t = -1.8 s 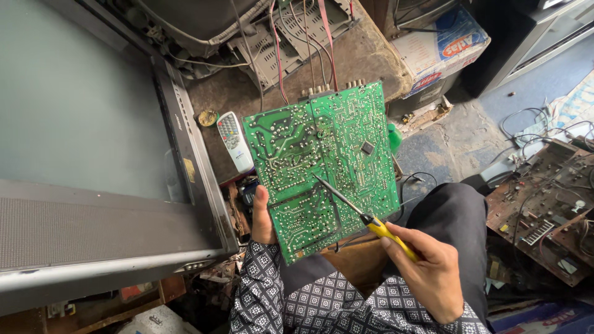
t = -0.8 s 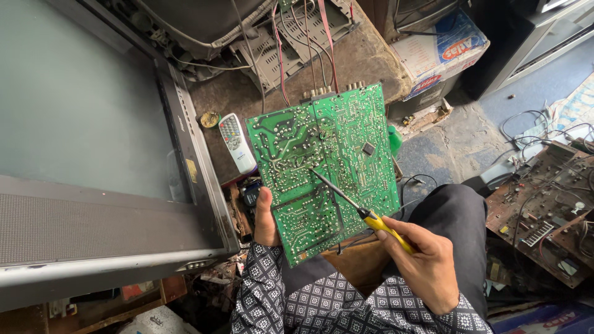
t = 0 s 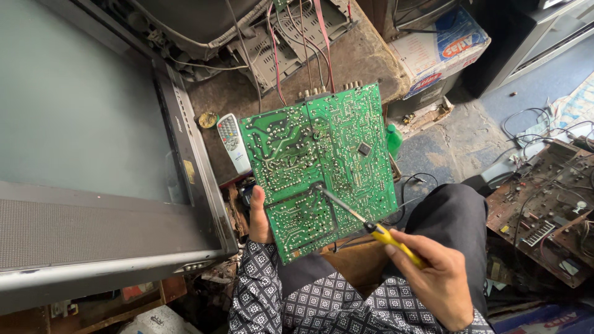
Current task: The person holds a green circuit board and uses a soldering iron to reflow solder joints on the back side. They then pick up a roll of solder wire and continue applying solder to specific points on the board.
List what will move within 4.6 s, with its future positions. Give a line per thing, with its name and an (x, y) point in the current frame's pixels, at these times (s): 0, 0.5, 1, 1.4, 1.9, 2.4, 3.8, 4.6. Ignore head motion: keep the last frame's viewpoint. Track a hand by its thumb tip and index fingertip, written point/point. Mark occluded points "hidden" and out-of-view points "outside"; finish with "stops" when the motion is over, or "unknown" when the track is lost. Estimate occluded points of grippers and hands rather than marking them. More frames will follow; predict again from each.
yellow-handled soldering iron: (377, 231) (368, 220) (391, 214) (371, 235) (363, 224) (372, 209) (385, 202) (365, 209)
left hand: (254, 187)/(289, 172) (257, 190)/(290, 173) (267, 191)/(300, 177) (262, 191)/(295, 176) (258, 188)/(291, 173) (264, 188)/(297, 174) (265, 185)/(299, 172) (264, 188)/(296, 176)
right hand: (390, 249)/(394, 231) (383, 237)/(385, 219) (404, 232)/(408, 215) (386, 252)/(388, 232) (376, 239)/(379, 221) (388, 223)/(384, 205) (397, 212)/(394, 196) (380, 219)/(375, 207)

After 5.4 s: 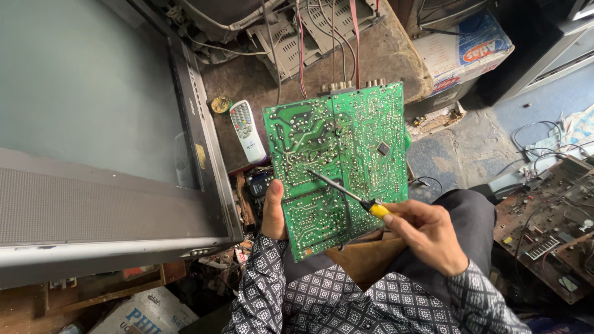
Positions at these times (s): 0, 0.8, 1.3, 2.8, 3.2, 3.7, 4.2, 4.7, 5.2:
green circuit board: (338, 167) (342, 165) (348, 167) (342, 156) (360, 142) (392, 110) (457, 73) (457, 78) (458, 79)
yellow-handled soldering iron: (374, 208) (378, 234) (388, 241) (442, 215) (429, 196) (548, 163) hidden hidden hidden
black remote control: (260, 183) (260, 183) (260, 183) (260, 183) (260, 183) (260, 183) (260, 183) (292, 150) (313, 161)
left hand: (274, 183)/(305, 171) (279, 180)/(309, 169) (294, 183)/(319, 161) (275, 163)/(298, 156) (286, 146)/(303, 159) (298, 149)/(317, 152) (316, 241)/(315, 233) (309, 165)/(290, 153) (364, 180)/(369, 174)
right hand: (389, 219)/(383, 206) (391, 252)/(390, 234) (400, 261)/(400, 241) (436, 231)/(430, 226) (409, 202)/(415, 207) (496, 168)/(507, 175) outside/(592, 145) outside outside

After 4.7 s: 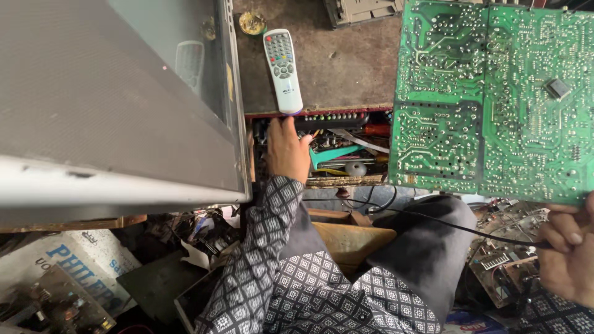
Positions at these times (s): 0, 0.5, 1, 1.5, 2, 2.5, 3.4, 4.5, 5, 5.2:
green circuit board: (497, 100) (495, 98) (487, 103) (403, 126) (410, 119) (411, 119) (412, 110) (415, 116) stops
yellow-handled soldering iron: hidden hidden (589, 207) (448, 202) (451, 191) (466, 196) (468, 172) (517, 198) (465, 228) (443, 211)
small roll of solder wire: (355, 169) (355, 169) (307, 170) (294, 205) (342, 173) (298, 213) (297, 159) hidden (340, 104) (382, 129)
black remote control: (327, 122) (324, 137) (317, 143) stops
left hand: (309, 138)/(293, 119) (354, 168)/(360, 164) (298, 174)/(303, 167) (288, 205)/(285, 193) (345, 173)/(339, 161) (304, 208)/(304, 205) (305, 156)/(304, 150) (242, 32)/(227, 22) (336, 99)/(333, 97) (377, 123)/(375, 120)
right hand: outside/(584, 204) outside/(582, 209) (542, 198)/(539, 210) (425, 201)/(423, 203) (429, 190)/(428, 193) (442, 195)/(444, 188) (450, 173)/(451, 164) (496, 202)/(492, 194) (451, 237)/(447, 222) (435, 225)/(429, 209)

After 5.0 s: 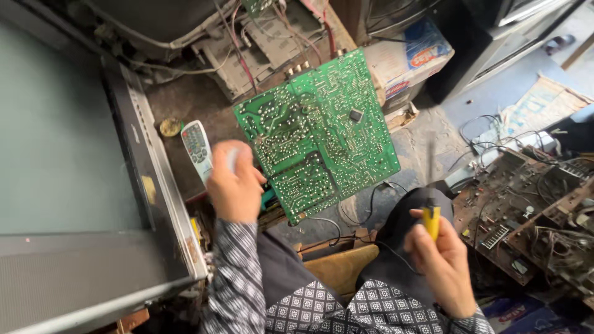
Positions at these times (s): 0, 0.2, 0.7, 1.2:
yellow-handled soldering iron: (431, 215) (401, 206) (375, 205) (373, 201)
small roll of solder wire: (237, 158) (284, 163) (268, 123) (274, 119)
left hand: (246, 150)/(245, 149) (291, 155)/(290, 153) (278, 120)/(273, 115) (280, 116)/(274, 106)
right hand: (420, 229)/(413, 214) (396, 223)/(390, 208) (375, 227)/(381, 202) (373, 227)/(383, 201)

